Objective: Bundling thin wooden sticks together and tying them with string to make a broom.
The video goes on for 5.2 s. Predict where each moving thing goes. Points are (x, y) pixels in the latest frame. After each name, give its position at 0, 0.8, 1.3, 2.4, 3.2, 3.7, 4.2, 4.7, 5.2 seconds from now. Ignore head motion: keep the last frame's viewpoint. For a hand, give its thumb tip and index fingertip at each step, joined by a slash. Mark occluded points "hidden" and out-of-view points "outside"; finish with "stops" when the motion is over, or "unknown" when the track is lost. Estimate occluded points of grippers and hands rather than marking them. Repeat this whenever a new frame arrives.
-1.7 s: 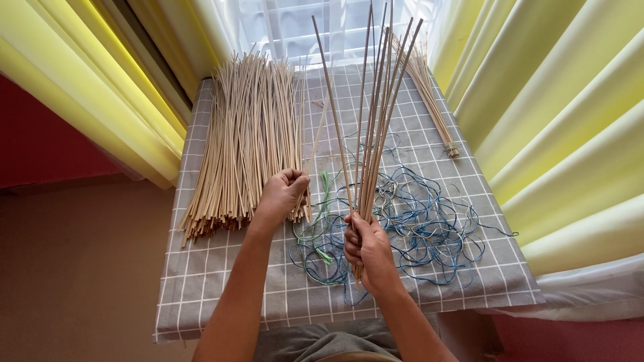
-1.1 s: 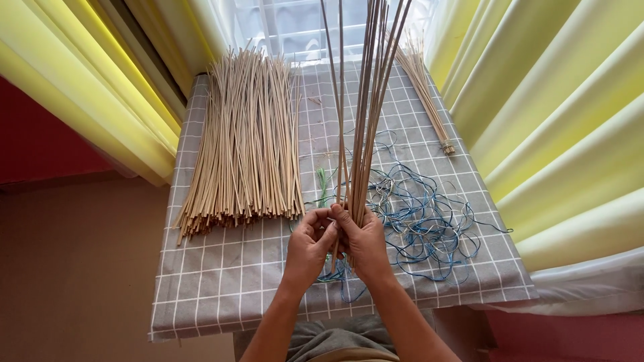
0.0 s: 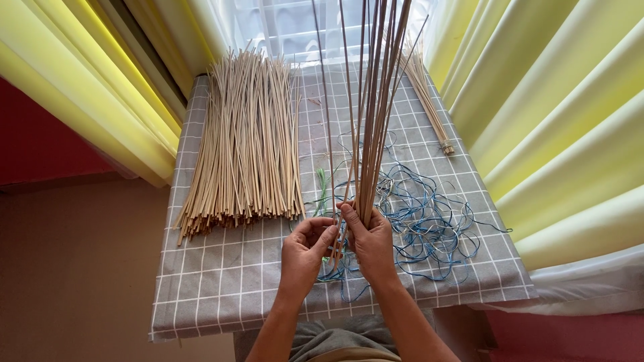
bundle of thin wooden sticks: (371, 141) (357, 140) (361, 148) (363, 151) (363, 149) (364, 152) (356, 151) (350, 146) (347, 146)
pair of thin wooden sticks: hidden hidden hidden hidden hidden (252, 149) (295, 162) (310, 152) (313, 152)
left hand: (335, 228)/(334, 221) (326, 229)/(326, 227) (246, 161)/(223, 166) (243, 157)/(225, 159) (242, 153)/(241, 165) (256, 155)/(248, 154) (299, 176)/(295, 172) (325, 199)/(322, 188) (327, 200)/(324, 189)
right hand: (342, 205)/(341, 205) (347, 214)/(340, 219) (350, 214)/(342, 223) (349, 215)/(342, 223) (349, 215)/(342, 223) (349, 216)/(342, 224) (338, 212)/(332, 219) (328, 219)/(329, 225) (329, 221)/(328, 227)

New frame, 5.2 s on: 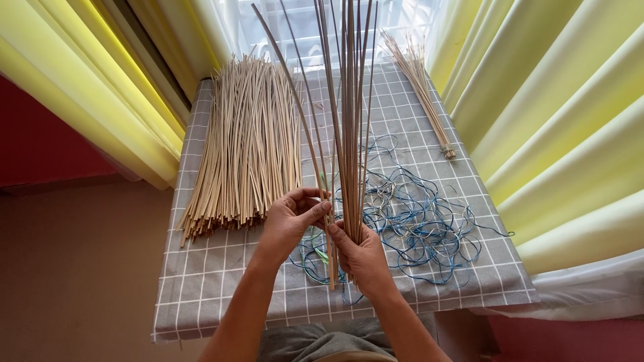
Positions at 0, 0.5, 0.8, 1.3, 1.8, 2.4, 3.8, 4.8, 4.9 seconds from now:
bundle of thin wooden sticks: (350, 151) (339, 151) (353, 156) (363, 160) (348, 166) (351, 164) (357, 166) (348, 154) (347, 154)
pair of thin wooden sticks: (316, 156) (330, 161) (329, 156) (327, 156) hidden hidden hidden hidden hidden
thin wooden stick: hidden hidden hidden hidden hidden hidden (239, 157) (319, 174) (321, 174)
left hand: (329, 204)/(327, 193) (337, 210)/(335, 196) (268, 184)/(263, 187) (254, 165)/(250, 178) (323, 194)/(324, 200) (223, 145)/(218, 147) (240, 143)/(240, 143) (324, 188)/(325, 179) (326, 188)/(326, 180)
right hand: (331, 225)/(331, 231) (328, 226)/(329, 235) (342, 226)/(335, 233) (344, 224)/(338, 232) (335, 224)/(327, 229) (339, 227)/(334, 235) (343, 225)/(337, 234) (332, 225)/(330, 231) (332, 225)/(331, 230)

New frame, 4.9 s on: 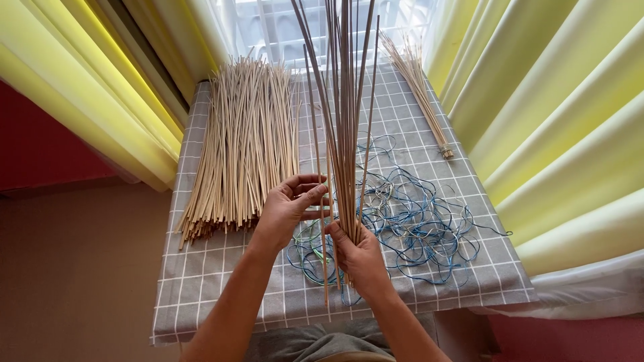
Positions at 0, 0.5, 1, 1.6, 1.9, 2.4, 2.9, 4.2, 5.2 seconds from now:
bundle of thin wooden sticks: (345, 156) (337, 157) (356, 165) (357, 169) (358, 169) (334, 169) (346, 174) (328, 185) (330, 185)
thin wooden stick: (319, 176) (329, 182) (339, 185) (331, 176) hidden hidden hidden hidden hidden
left hand: (325, 190)/(325, 182) (332, 192)/(332, 185) (221, 145)/(218, 148) (226, 144)/(219, 153) (225, 129)/(221, 135) (308, 178)/(309, 176) (264, 198)/(238, 202) (312, 246)/(308, 255) (297, 247)/(297, 259)
right hand: (331, 227)/(330, 232) (327, 230)/(324, 219) (336, 229)/(330, 232) (341, 229)/(335, 236) (344, 224)/(336, 233) (326, 233)/(322, 242) (334, 233)/(331, 245) (321, 229)/(314, 235) (319, 237)/(324, 244)

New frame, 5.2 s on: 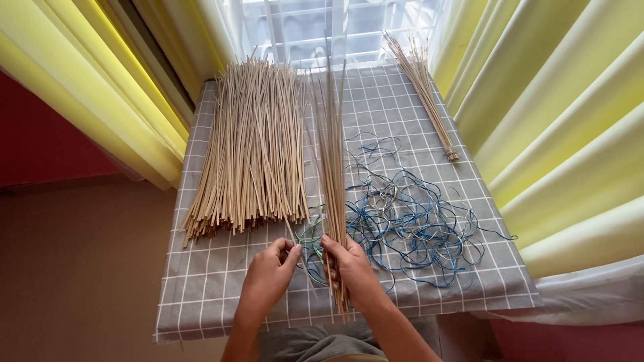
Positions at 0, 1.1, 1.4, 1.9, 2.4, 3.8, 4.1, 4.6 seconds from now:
bundle of thin wooden sticks: (334, 186) (348, 191) (348, 191) (337, 196) (339, 187) (368, 189) (365, 189) (362, 189)
thin wooden stick: (277, 196) (303, 161) (303, 160) hidden hidden hidden hidden hidden
thin wooden stick: hidden hidden (252, 174) (279, 201) hidden hidden hidden hidden
thin wooden stick: hidden hidden hidden hidden hidden (307, 138) (310, 161) (310, 161)
left hand: (300, 248)/(300, 260) (260, 202)/(250, 212) (262, 206)/(255, 216) (305, 272)/(300, 283) (321, 277)/(316, 286) (298, 187)/(286, 191) (285, 182)/(274, 190) (267, 197)/(266, 199)
right hand: (322, 238)/(327, 245) (336, 242)/(324, 244) (336, 241)/(323, 244) (323, 247)/(317, 253) (330, 255)/(329, 263) (352, 243)/(345, 250) (350, 242)/(343, 250) (347, 240)/(340, 247)

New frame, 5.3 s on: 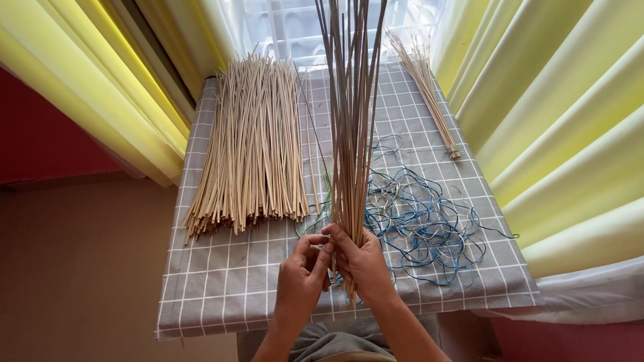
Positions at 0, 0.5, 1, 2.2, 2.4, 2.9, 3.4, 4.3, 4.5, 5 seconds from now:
bundle of thin wooden sticks: (350, 161) (366, 179) (364, 184) (353, 185) (356, 183) (359, 184) (351, 181) (356, 181) stops
left hand: (330, 248)/(332, 246) (270, 184)/(261, 189) (266, 174)/(258, 191) (281, 169)/(276, 166) (285, 165)/(267, 150) (276, 159)/(266, 166) (330, 202)/(329, 205) (277, 182)/(275, 170) (266, 176)/(272, 172) (273, 174)/(270, 167)
right hand: (334, 230)/(326, 234) (346, 233)/(339, 241) (344, 235)/(337, 247) (337, 235)/(332, 241) (341, 235)/(336, 241) (343, 234)/(336, 240) (339, 228)/(327, 229) (340, 232)/(334, 238) stops

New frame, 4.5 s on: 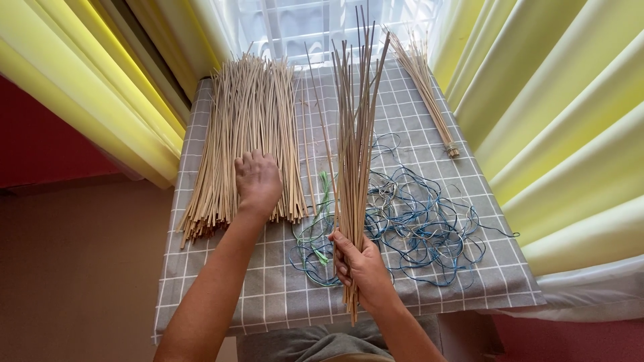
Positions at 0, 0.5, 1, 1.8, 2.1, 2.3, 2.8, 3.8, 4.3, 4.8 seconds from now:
bundle of thin wooden sticks: (353, 183) (353, 186) (349, 186) (361, 192) (360, 192) (359, 192) (346, 196) (345, 198) (348, 197) (359, 188)
pair of thin wooden sticks: hidden hidden hidden hidden hidden hidden hidden (285, 209) (274, 204) (289, 205)
left hand: (262, 178)/(269, 174) (269, 176)/(266, 169) (274, 158)/(268, 175) (284, 205)/(274, 196) (277, 204)/(268, 196) (282, 204)/(268, 203) (285, 224)/(284, 232) (292, 264)/(283, 273) (274, 233)/(269, 245) (295, 249)/(300, 259)

